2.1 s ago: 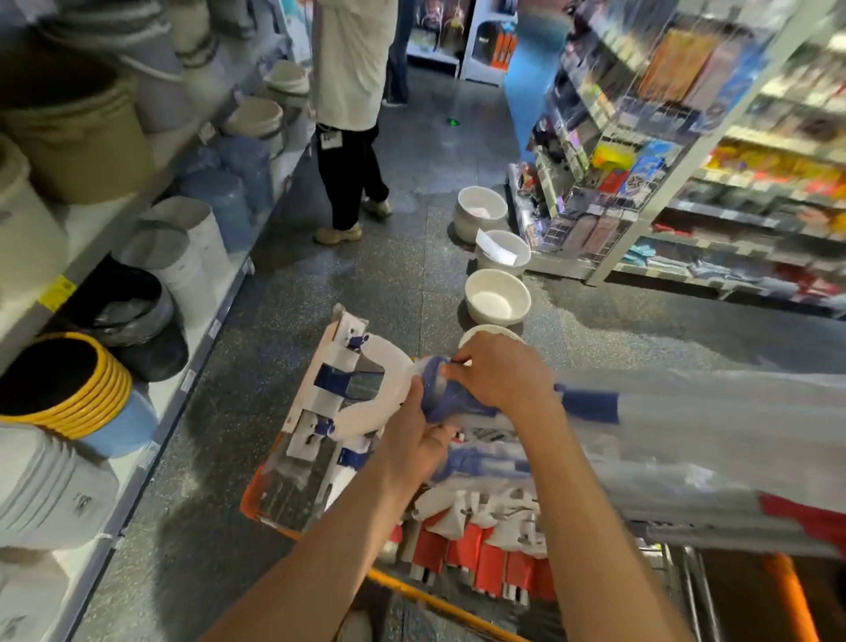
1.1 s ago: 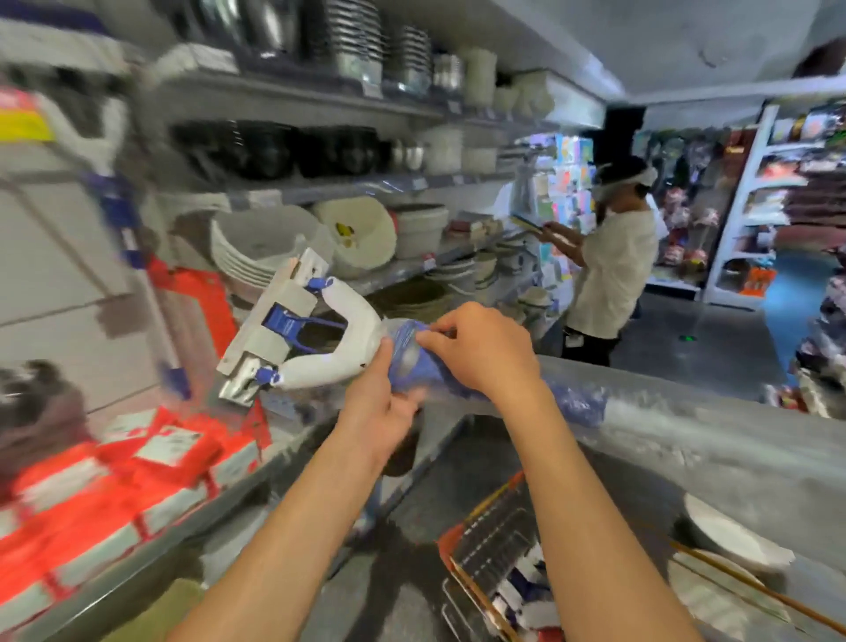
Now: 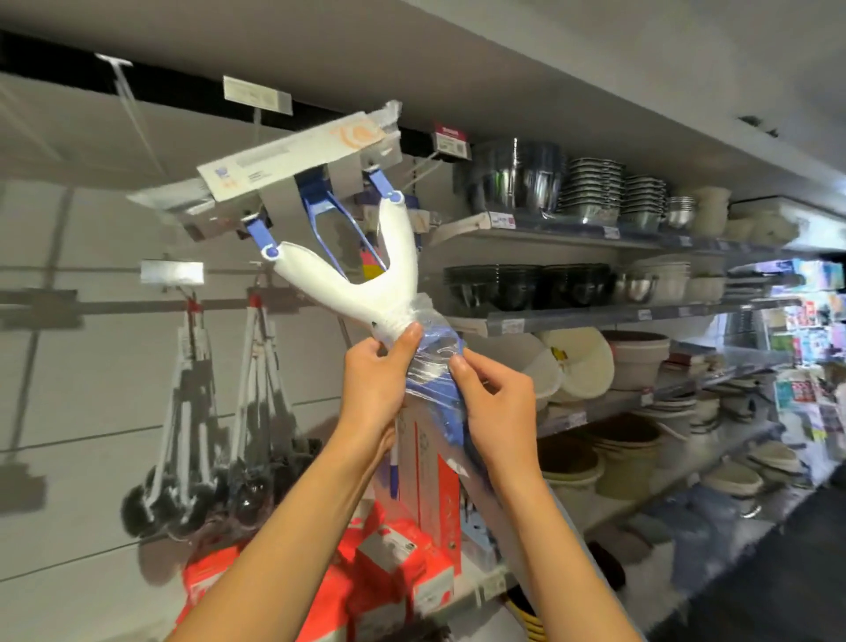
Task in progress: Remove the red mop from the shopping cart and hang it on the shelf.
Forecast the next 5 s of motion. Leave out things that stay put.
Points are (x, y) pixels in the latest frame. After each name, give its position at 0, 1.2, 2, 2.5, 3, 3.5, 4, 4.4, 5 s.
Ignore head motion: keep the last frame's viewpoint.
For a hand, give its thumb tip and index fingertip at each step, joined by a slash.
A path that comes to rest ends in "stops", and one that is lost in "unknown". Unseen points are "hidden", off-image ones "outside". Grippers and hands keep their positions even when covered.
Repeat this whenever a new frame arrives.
blue and white sponge mop in plastic wrap: (453, 426) (444, 411) (482, 405) (468, 374) (453, 361) (440, 349) (432, 338) (427, 343) (415, 339)
left hand: (415, 328)/(420, 341) (436, 300)/(436, 302) (484, 299)/(481, 295) (467, 271)/(452, 255) (454, 267)/(435, 244) (446, 259)/(424, 236) (440, 247)/(423, 223) (432, 251)/(416, 230) (414, 252)/(393, 241)
right hand: (457, 362)/(442, 353) (471, 301)/(467, 294) (509, 297)/(502, 302) (494, 270)/(503, 250) (478, 271)/(491, 247) (468, 263)/(482, 238) (462, 253)/(477, 229) (453, 258)/(468, 236) (434, 256)/(447, 237)

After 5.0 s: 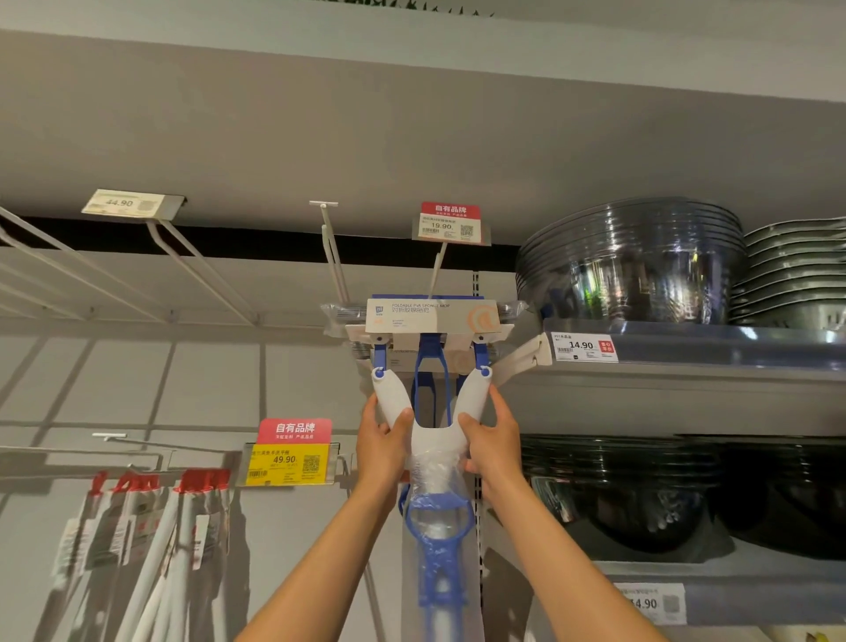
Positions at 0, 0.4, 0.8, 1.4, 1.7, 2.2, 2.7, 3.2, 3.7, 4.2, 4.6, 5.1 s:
blue and white sponge mop in plastic wrap: (440, 572) (433, 564) (429, 562) (424, 559) (423, 557) (417, 581) stops
left hand: (407, 409)/(379, 390) (405, 417)/(382, 397) (402, 429)/(382, 402) (394, 422)/(383, 412) (388, 433)/(397, 430) (415, 597)/(406, 538) outside unknown
right hand: (456, 414)/(486, 380) (451, 425)/(477, 393) (448, 435)/(474, 405) (439, 445)/(471, 408) (442, 447)/(461, 425) (464, 578)/(480, 529) outside unknown

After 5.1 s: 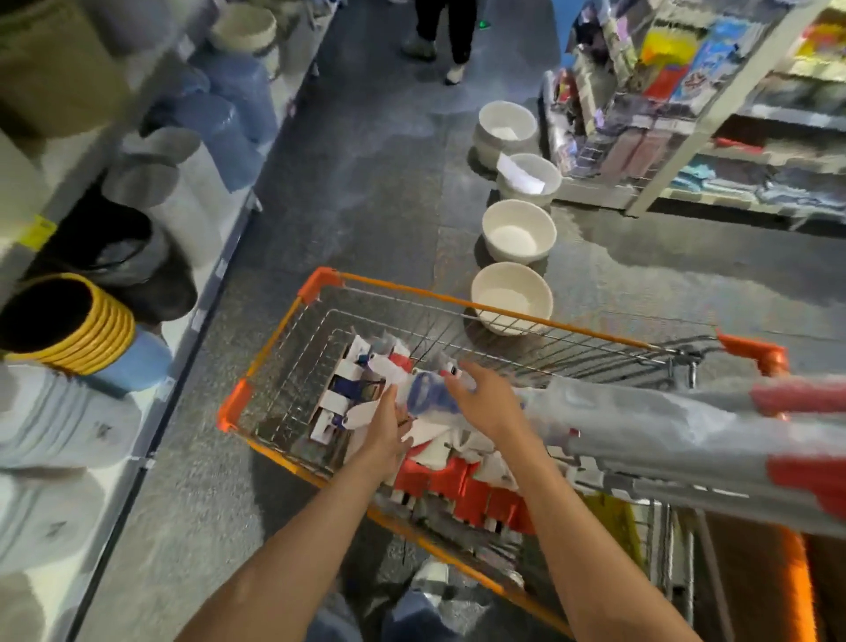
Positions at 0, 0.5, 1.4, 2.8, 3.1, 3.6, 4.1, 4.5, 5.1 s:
blue and white sponge mop in plastic wrap: (522, 404) (518, 412) (528, 411) (483, 233) (237, 265) hidden hidden hidden hidden
left hand: (394, 385)/(406, 401) (394, 379)/(421, 398) (405, 374)/(419, 372) (22, 211)/(81, 166) outside unknown
right hand: (447, 376)/(458, 360) (424, 365)/(435, 382) (426, 354)/(434, 370) (25, 90)/(165, 155) unknown

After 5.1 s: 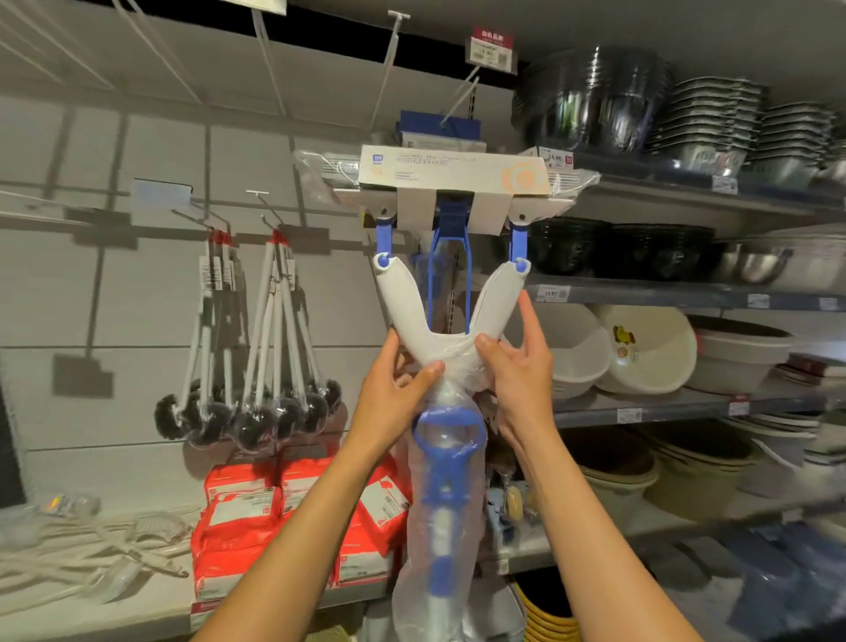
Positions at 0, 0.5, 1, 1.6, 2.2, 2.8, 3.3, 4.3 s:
blue and white sponge mop in plastic wrap: (446, 490) (485, 439) (485, 372) (468, 297) (469, 290) (470, 283) (467, 286) (469, 274)
left hand: (443, 361)/(423, 320) (457, 320)/(411, 263) (469, 256)/(434, 195) (461, 200)/(427, 151) (458, 209)/(433, 167) (460, 216)/(437, 175) (461, 198)/(425, 151) (457, 184)/(425, 140)
right hand: (477, 341)/(518, 294) (506, 306)/(540, 263) (508, 260)/(542, 217) (491, 202)/(522, 173) (485, 214)/(514, 179) (483, 218)/(518, 181) (481, 214)/(516, 173) (485, 189)/(522, 155)

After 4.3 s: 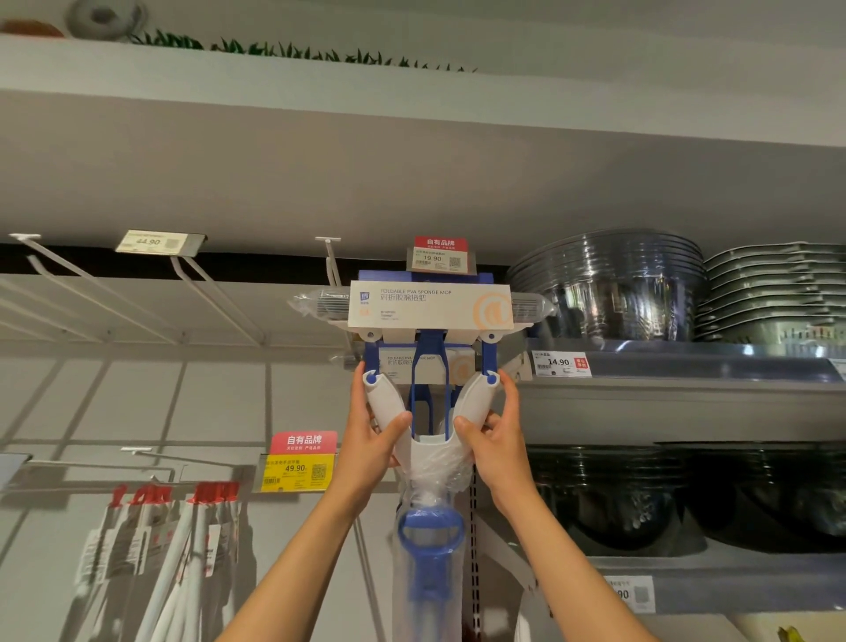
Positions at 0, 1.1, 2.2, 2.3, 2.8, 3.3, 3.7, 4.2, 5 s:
blue and white sponge mop in plastic wrap: (431, 578) (439, 600) (440, 581) (433, 582) (430, 578) (428, 578) (416, 611) stops
left hand: (409, 413)/(359, 360) (412, 411)/(361, 362) (395, 413)/(373, 386) (393, 412)/(373, 389) (395, 426)/(370, 398) (396, 441)/(387, 429) (400, 502)/(399, 470) outside/(474, 625) unknown
right hand: (455, 417)/(499, 366) (460, 421)/(500, 372) (450, 422)/(480, 387) (446, 425)/(477, 389) (445, 437)/(477, 400) (446, 440)/(466, 424) (451, 491)/(461, 460) outside unknown

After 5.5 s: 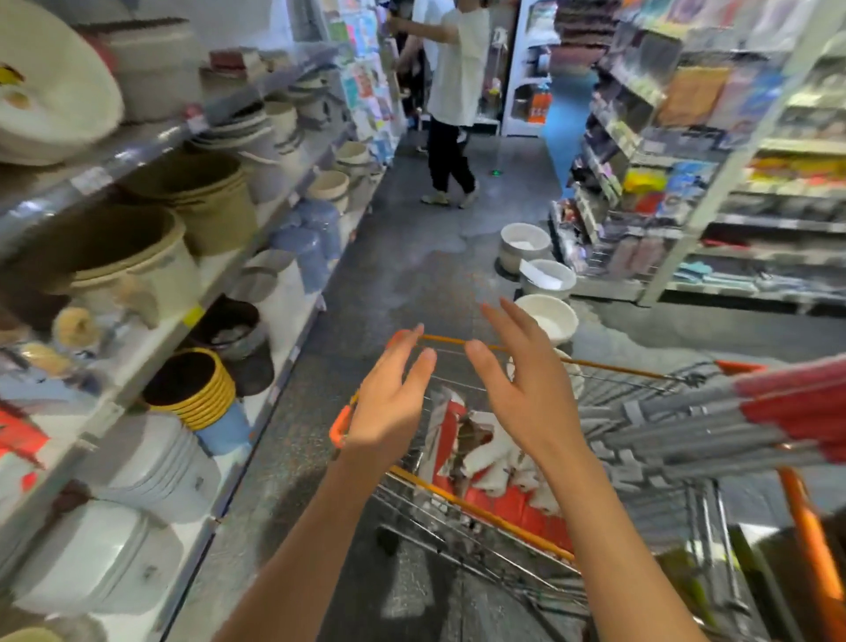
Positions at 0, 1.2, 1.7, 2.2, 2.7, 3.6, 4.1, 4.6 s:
red and white sponge mop with gray pole: (648, 405) (648, 405) (641, 415) (634, 415) (614, 384) (661, 246) (749, 142) (700, 52)
left hand: (432, 347)/(425, 324) (519, 410)/(533, 437) (504, 414)/(533, 436) (516, 408)/(536, 425) (512, 388)/(525, 395) (530, 308)/(545, 311) (547, 238)/(568, 240) (418, 208)/(423, 191)
right hand: (472, 339)/(479, 297) (573, 381)/(580, 392) (571, 398)/(575, 406) (550, 385)/(567, 402) (515, 373)/(546, 378) (540, 299)/(573, 265) (580, 230)/(624, 182) (473, 189)/(525, 148)

